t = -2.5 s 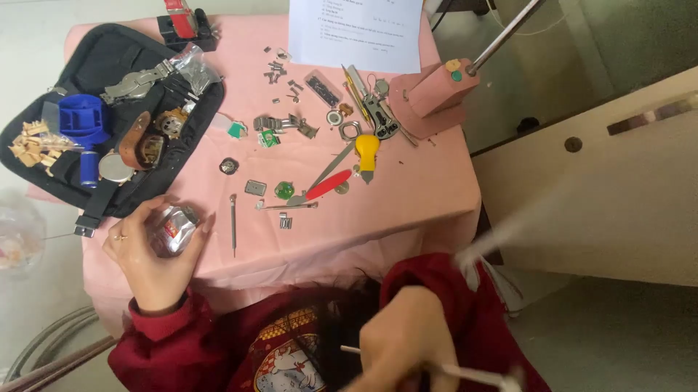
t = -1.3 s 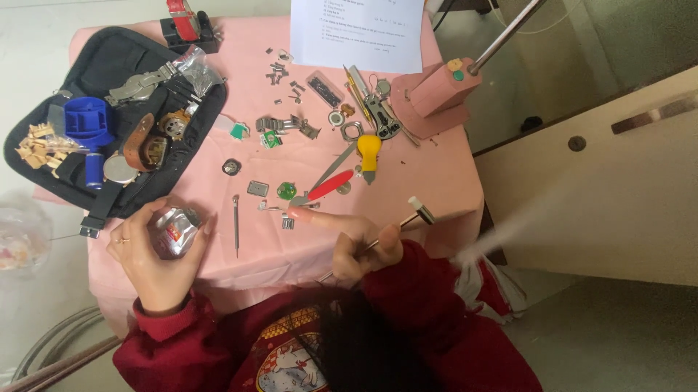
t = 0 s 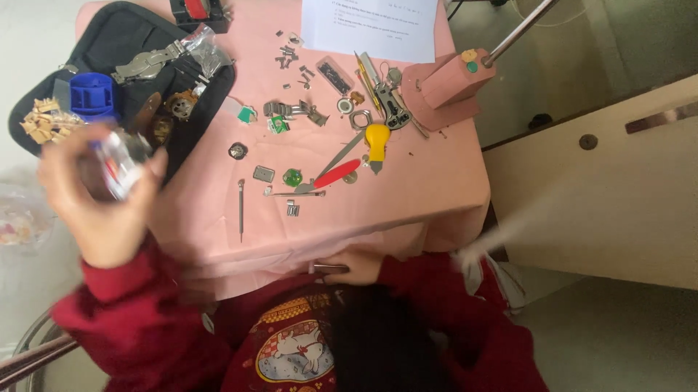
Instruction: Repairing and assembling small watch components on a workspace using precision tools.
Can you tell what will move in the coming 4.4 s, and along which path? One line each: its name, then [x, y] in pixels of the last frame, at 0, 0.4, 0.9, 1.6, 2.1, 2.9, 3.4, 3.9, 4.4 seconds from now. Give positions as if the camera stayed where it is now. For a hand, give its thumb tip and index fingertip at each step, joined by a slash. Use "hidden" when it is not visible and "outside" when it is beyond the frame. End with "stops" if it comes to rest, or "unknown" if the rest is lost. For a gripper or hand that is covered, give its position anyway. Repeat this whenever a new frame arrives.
silver foil pouch with pink label: [118, 163] [106, 43] [106, 62] stops
small watchmaker's hammer with white tip: [329, 269] [319, 275] [352, 262] [304, 99] [299, 108] [305, 136] [303, 147] stops
left hand: [159, 154]/[109, 133] [147, 56]/[94, 19] [191, 27]/[159, 23] [246, 91]/[241, 66] [262, 116]/[247, 91] [262, 124]/[251, 92] [262, 123]/[254, 92] [266, 123]/[255, 92] [266, 123]/[258, 88]
right hand: [323, 281]/[312, 263] [311, 283]/[304, 284] [339, 270]/[313, 246] [308, 73]/[315, 71] [312, 93]/[309, 87] [298, 114]/[295, 106] [298, 121]/[299, 123] [300, 119]/[298, 120] [304, 117]/[297, 118]

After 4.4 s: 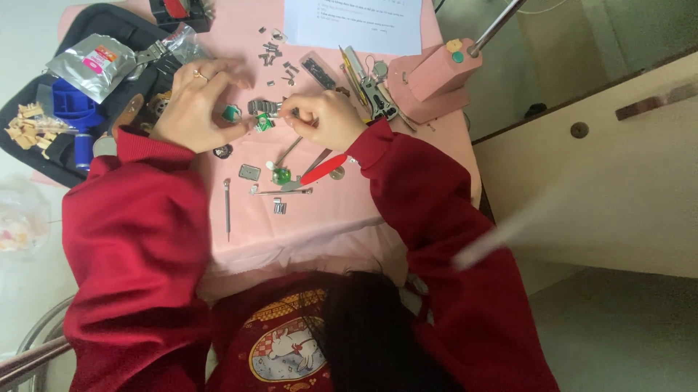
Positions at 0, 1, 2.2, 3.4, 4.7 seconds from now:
left hand: [252, 123]/[243, 88] [255, 121]/[257, 64] [256, 128]/[252, 70] stops

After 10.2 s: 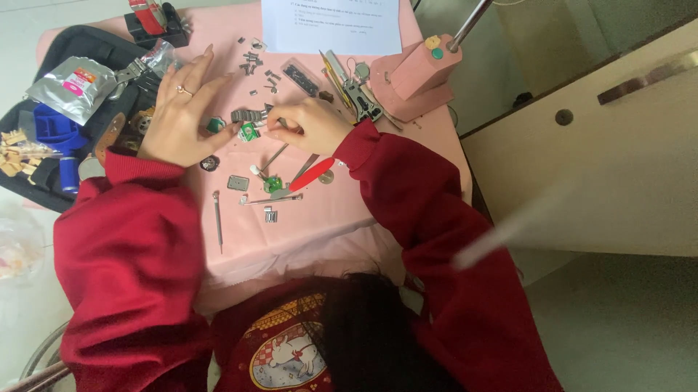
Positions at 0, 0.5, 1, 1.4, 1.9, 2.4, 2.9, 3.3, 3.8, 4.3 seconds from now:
small watchmaker's hammer with white tip: [277, 154] [277, 154] [276, 154] [277, 153] [274, 153] [269, 110] [275, 110] stops
left hand: [234, 124]/[229, 77] [234, 125]/[227, 77] [233, 124]/[228, 77] [234, 124]/[213, 115] [233, 127]/[224, 113] [231, 129]/[224, 113] [232, 132]/[224, 116] [232, 131]/[222, 115] [232, 130]/[224, 113] [234, 128]/[228, 110]
right hand: [273, 129]/[272, 131] [273, 129]/[274, 132] [272, 130]/[273, 131] [270, 130]/[274, 132] [269, 127]/[273, 130] [277, 96]/[275, 83] [282, 90]/[285, 81] [279, 94]/[283, 85] [276, 96]/[287, 98] [275, 96]/[288, 98]

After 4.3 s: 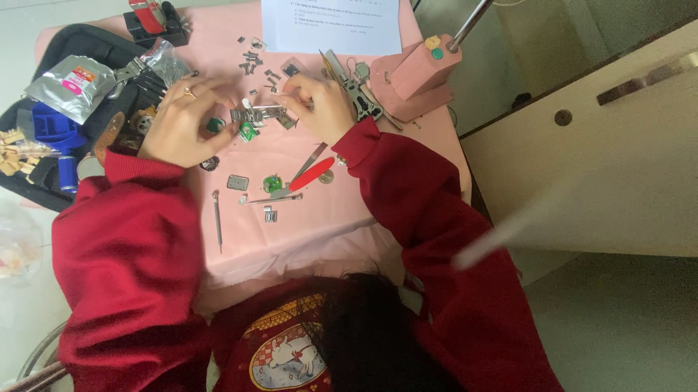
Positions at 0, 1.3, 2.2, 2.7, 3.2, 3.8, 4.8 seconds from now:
small watchmaker's hammer with white tip: [275, 107] [281, 110] [272, 110] [289, 102] [288, 102] [288, 101] [261, 110]
left hand: [234, 128]/[228, 109] [234, 123]/[227, 114] [233, 127]/[226, 113] [231, 131]/[222, 116] [230, 132]/[218, 115] [231, 126]/[220, 113] [216, 124]/[214, 111]
right hand: [275, 96]/[288, 97] [279, 99]/[290, 99] [275, 101]/[285, 95] [282, 103]/[297, 96] [290, 103]/[296, 95] [287, 105]/[295, 98] [277, 107]/[267, 109]

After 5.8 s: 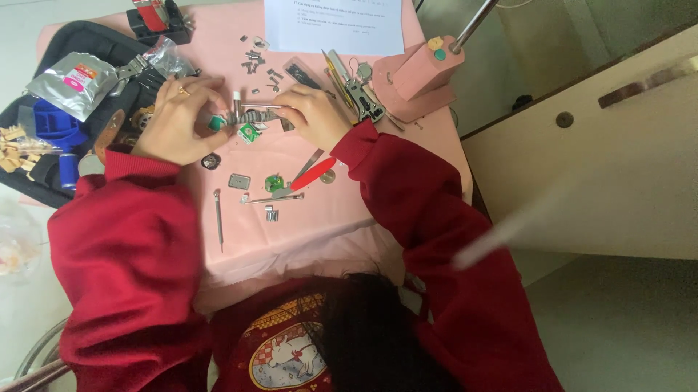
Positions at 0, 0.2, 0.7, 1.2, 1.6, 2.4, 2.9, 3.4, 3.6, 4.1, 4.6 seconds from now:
small watchmaker's hammer with white tip: [268, 106] [269, 106] [270, 106] [272, 106] [272, 106] [274, 106] [274, 106] [272, 107] [273, 107] [270, 106] [278, 87]
metal link watch band: [253, 117] [252, 116] [254, 116] [256, 117] [259, 120] [264, 119] [265, 117] [264, 119] [264, 119] [256, 111] [236, 107]
left hand: [232, 132]/[220, 112] [232, 127]/[219, 117] [228, 125]/[220, 115] [230, 132]/[231, 112] [232, 131]/[231, 117] [244, 119]/[241, 115] [254, 131]/[247, 115] [255, 127]/[246, 107] [253, 125]/[247, 107] [244, 110]/[241, 96] [220, 92]/[223, 85]
right hand: [282, 105]/[272, 104] [283, 106]/[271, 103] [281, 109]/[275, 107] [277, 112]/[273, 107] [276, 111]/[272, 107] [279, 108]/[275, 110] [280, 107]/[275, 109] [278, 108]/[275, 109] [279, 108]/[274, 109] [280, 101]/[277, 103] [289, 85]/[287, 88]

